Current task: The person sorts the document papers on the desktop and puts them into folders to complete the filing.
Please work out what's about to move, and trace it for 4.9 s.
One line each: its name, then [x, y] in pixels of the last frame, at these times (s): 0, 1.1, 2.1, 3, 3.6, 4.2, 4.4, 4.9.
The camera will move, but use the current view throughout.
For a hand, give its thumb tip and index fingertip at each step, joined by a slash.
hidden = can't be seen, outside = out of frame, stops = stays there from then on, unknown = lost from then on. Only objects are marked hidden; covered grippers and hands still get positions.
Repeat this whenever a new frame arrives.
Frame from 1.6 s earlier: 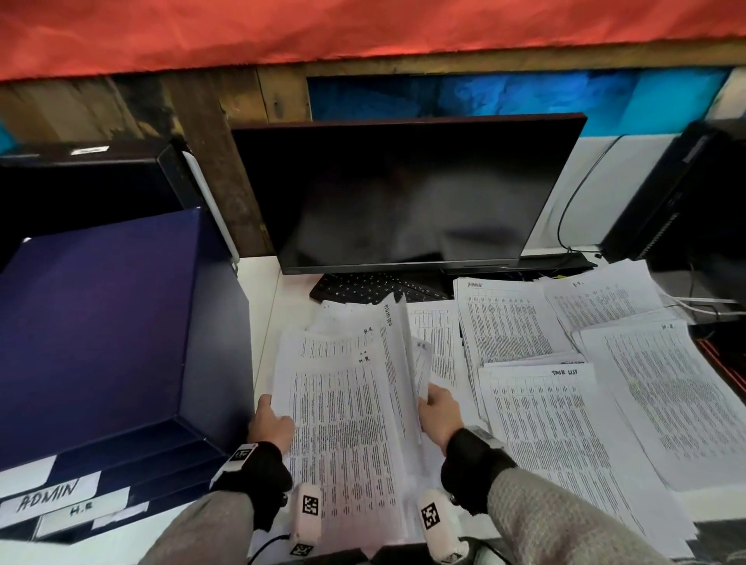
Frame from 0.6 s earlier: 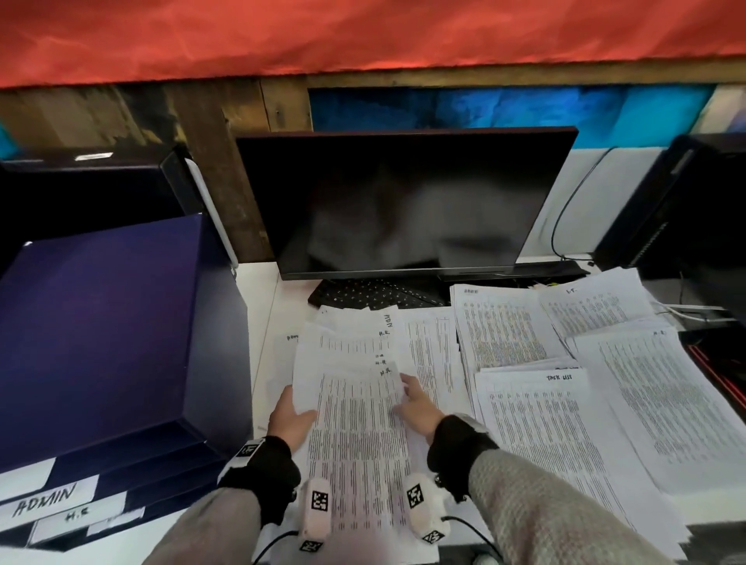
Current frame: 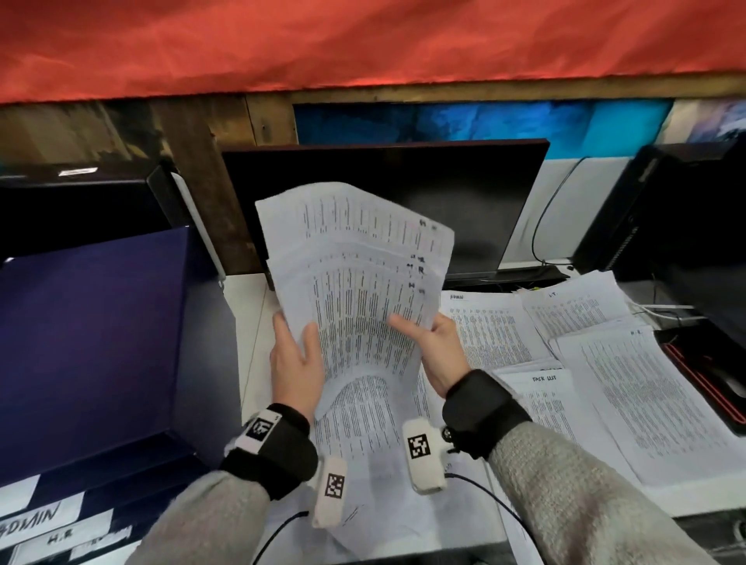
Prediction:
printed papers marked H.R.: [356, 297] [490, 376] [634, 395] stops
printed papers marked ADMIN: hidden [351, 394] [351, 394] [369, 411] [371, 432] [356, 433] [358, 436] [405, 449]
left hand: [312, 324]/[296, 304] [335, 414]/[321, 394] [340, 423]/[290, 418] [322, 435]/[328, 416] [302, 407]/[274, 404] [299, 406]/[295, 404] [313, 423]/[309, 388] [305, 425]/[286, 408]
right hand: [393, 322]/[391, 305] [553, 380]/[548, 371] [546, 350]/[558, 332] [402, 418]/[418, 412] [436, 424]/[432, 423] [420, 417]/[420, 417] [402, 429]/[411, 417] [445, 421]/[439, 414]

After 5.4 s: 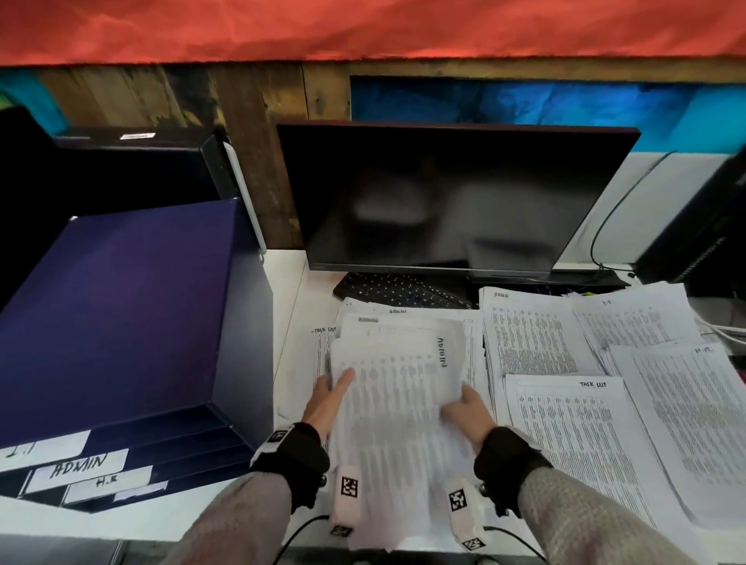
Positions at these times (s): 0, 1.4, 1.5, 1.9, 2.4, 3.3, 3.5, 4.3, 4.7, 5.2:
printed papers marked ADMIN: [399, 425] [358, 443] [354, 448] [317, 397] [368, 447] [370, 443] [369, 442] [372, 426] [377, 421] [370, 425]
loose printed sheets marked TASK LIST: [315, 355] [456, 326] [420, 364] [406, 335] [406, 335] [406, 335] [406, 335] [406, 335] [406, 335] hidden
left hand: [353, 374]/[335, 372] [313, 384]/[304, 383] [307, 362]/[306, 375] [302, 421]/[311, 405] [299, 427]/[299, 406] [298, 424]/[311, 414] [299, 424]/[309, 414] [301, 411]/[300, 387] [305, 407]/[302, 375] [304, 408]/[300, 379]
right hand: [440, 413]/[431, 391] [509, 359]/[510, 359] [473, 390]/[470, 387] [472, 376]/[474, 366] [433, 381]/[441, 374] [461, 370]/[461, 354] [467, 372]/[482, 356] [449, 364]/[462, 375] [482, 362]/[475, 343] [468, 373]/[463, 357]

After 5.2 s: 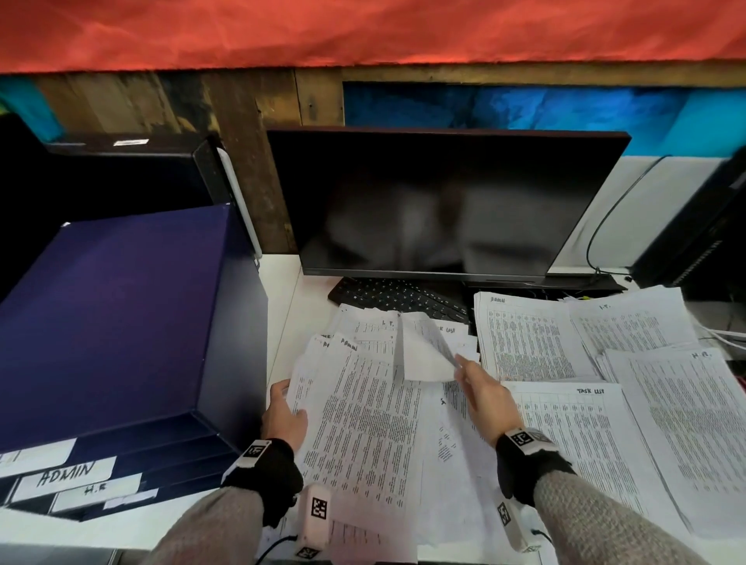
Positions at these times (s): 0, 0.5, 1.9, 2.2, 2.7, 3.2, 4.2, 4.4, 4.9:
printed papers marked ADMIN: [364, 431] [367, 427] [373, 431] [373, 429] [373, 425] [394, 422] [397, 317] [387, 339] [377, 341]
left hand: [297, 414]/[293, 385] [295, 413]/[288, 378] [302, 426]/[306, 402] [295, 422]/[302, 400] [296, 422]/[296, 396] [301, 419]/[304, 399] [346, 336]/[321, 312] [345, 338]/[323, 312] [330, 335]/[309, 308]
right hand: [461, 378]/[457, 362] [465, 367]/[465, 364] [474, 331]/[474, 308] [458, 328]/[460, 336] [600, 234]/[602, 238] [466, 351]/[457, 365] [435, 334]/[428, 311] [417, 341]/[428, 322] [411, 335]/[424, 314]

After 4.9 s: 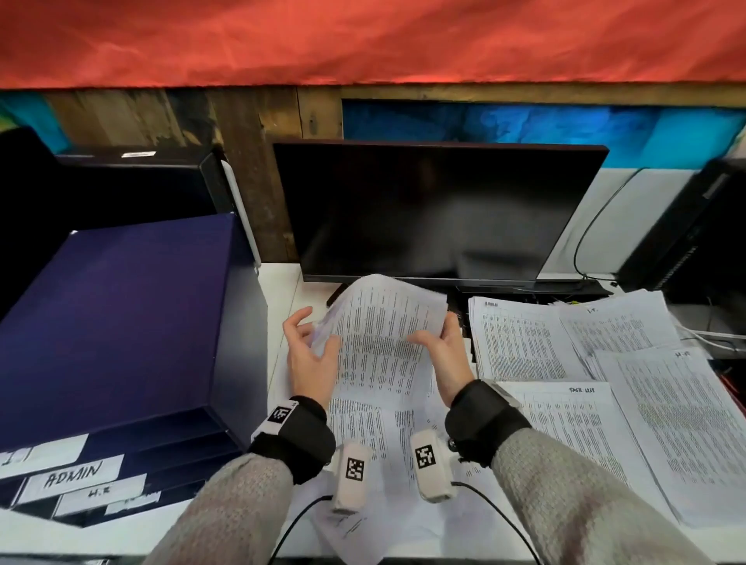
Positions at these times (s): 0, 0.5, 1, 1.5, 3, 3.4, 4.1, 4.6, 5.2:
printed papers marked ADMIN: [379, 340] [364, 345] [394, 337] [448, 334] [524, 341] stops
loose printed sheets marked TASK LIST: [364, 429] [364, 429] [364, 429] [364, 429] [363, 394] [363, 402] [375, 409] [390, 426] [389, 438]
paper stack marked TASK LIST: [577, 431] [577, 431] [577, 431] [646, 444] [578, 447] stops
left hand: [333, 336]/[313, 310] [318, 363]/[301, 347] [353, 327]/[345, 314] [406, 348]/[385, 327] [315, 418]/[282, 395] [310, 402]/[295, 376] [343, 411]/[338, 409] [358, 413]/[375, 412] [317, 412]/[299, 397]
right hand: [410, 335]/[423, 315] [413, 351]/[405, 330] [541, 405]/[516, 371] [553, 413]/[545, 404] [410, 431]/[403, 421] [395, 429]/[403, 417] [413, 428]/[428, 421] [431, 433]/[447, 418] [434, 443]/[433, 431]

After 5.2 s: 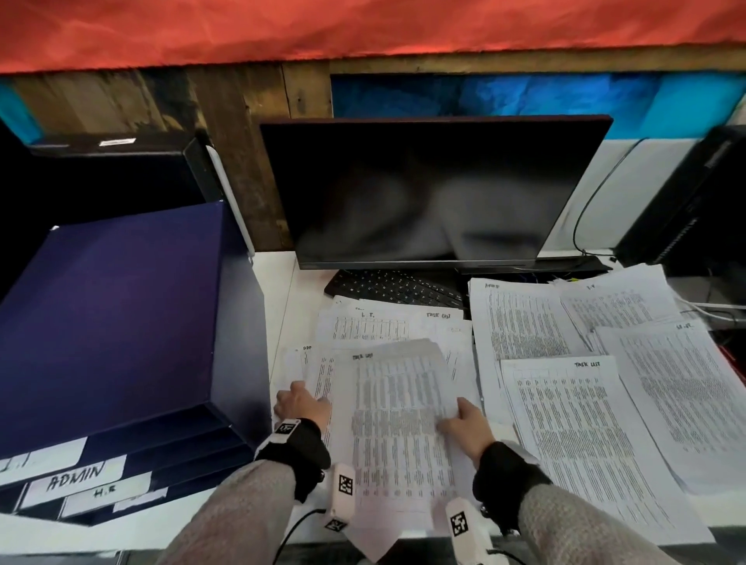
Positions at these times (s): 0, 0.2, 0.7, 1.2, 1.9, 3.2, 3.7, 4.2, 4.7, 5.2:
loose printed sheets marked TASK LIST: [396, 425] [376, 426] [370, 428] [371, 437] [372, 421] [373, 412] [374, 409] [372, 402] [375, 402] [394, 408]
left hand: [320, 401]/[302, 387] [317, 401]/[301, 387] [313, 385]/[304, 379] [311, 398]/[315, 380] [311, 390]/[304, 359] [310, 385]/[333, 365] [312, 386]/[335, 370] [306, 384]/[330, 373] [316, 358]/[336, 360] [343, 382]/[340, 374]
right hand: [440, 426]/[438, 414] [404, 420]/[413, 408] [411, 419]/[401, 393] [463, 337]/[457, 320] [448, 318]/[444, 323] [463, 313]/[476, 312] [456, 325]/[461, 325] [452, 296]/[440, 302] [500, 210]/[498, 209] [441, 323]/[430, 328]

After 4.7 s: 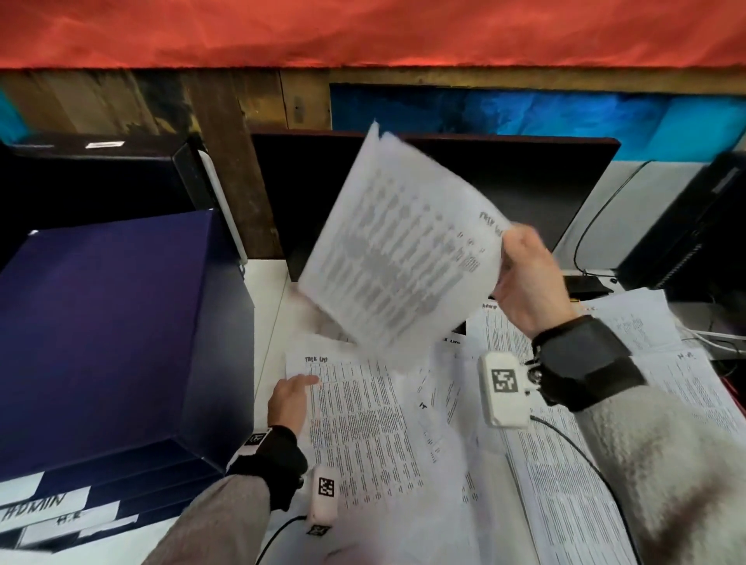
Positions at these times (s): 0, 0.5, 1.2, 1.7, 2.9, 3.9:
loose printed sheets marked TASK LIST: [361, 431] [379, 441] [374, 442] [371, 442] [355, 434] [353, 450]
left hand: [302, 377]/[324, 379] [330, 403]/[327, 394] [314, 407]/[317, 394] [312, 409]/[315, 398] [295, 408]/[311, 394] [303, 425]/[302, 401]
right hand: [500, 235]/[497, 234] [434, 344]/[423, 348] [466, 354]/[463, 350] [458, 337]/[459, 354] [481, 203]/[473, 206] [413, 359]/[409, 333]

